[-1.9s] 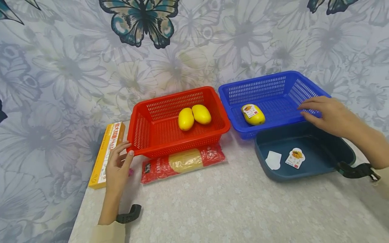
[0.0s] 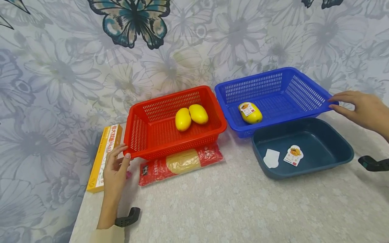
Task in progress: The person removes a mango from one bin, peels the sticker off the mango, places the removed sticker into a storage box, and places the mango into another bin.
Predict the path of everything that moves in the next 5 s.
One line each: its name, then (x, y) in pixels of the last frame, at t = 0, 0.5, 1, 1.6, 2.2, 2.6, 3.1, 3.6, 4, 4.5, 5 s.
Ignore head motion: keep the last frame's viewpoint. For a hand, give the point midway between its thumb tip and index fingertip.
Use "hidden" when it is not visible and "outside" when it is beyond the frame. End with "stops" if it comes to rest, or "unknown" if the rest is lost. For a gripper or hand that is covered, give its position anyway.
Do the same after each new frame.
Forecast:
yellow mango: (251, 113) (251, 113) (251, 113) (251, 113) (251, 113) (251, 113) (251, 112) (254, 113) (257, 111) (257, 102) (253, 106)
white printed fruit sticker: (247, 109) (247, 109) (247, 109) (247, 109) (247, 109) (247, 109) (248, 107) (251, 109) (256, 106) (253, 97) (248, 100)
left hand: (123, 149) (128, 146) (181, 123) (220, 99) (242, 95) (245, 99) (245, 108) (245, 110) (252, 107) (251, 99) (248, 103)

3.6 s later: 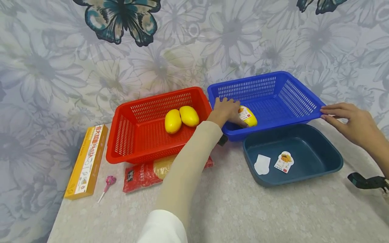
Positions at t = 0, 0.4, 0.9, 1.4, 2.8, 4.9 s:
yellow mango: (247, 117) (250, 115) (250, 106) (246, 112) (215, 158) (198, 200)
white printed fruit sticker: (244, 113) (249, 110) (246, 101) (242, 105) (208, 153) (195, 195)
left hand: (238, 114) (245, 111) (244, 103) (242, 108) (210, 155) (193, 197)
right hand: (317, 116) (317, 115) (318, 115) (318, 115) (318, 113) (319, 100)

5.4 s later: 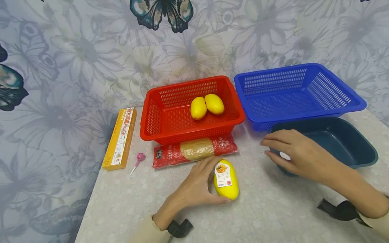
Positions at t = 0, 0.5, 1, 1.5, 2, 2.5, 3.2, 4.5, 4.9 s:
white printed fruit sticker: (223, 175) (225, 174) (223, 173) (225, 165) (232, 165) (274, 128) (313, 122) (310, 143) (310, 143)
right hand: (259, 150) (219, 182) (216, 180) (223, 171) (232, 163) (279, 130) (317, 121) (323, 132) (308, 130)

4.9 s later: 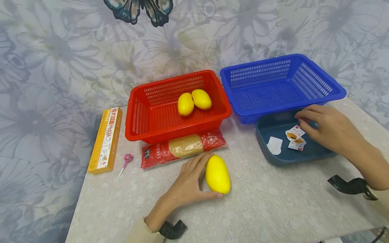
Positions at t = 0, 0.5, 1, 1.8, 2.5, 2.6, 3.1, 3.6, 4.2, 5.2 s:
yellow mango: (218, 175) (218, 175) (217, 176) (217, 176) (216, 176) (215, 175) (208, 166) (175, 128) (159, 93) (166, 102)
right hand: (292, 122) (270, 116) (252, 114) (226, 116) (221, 117) stops

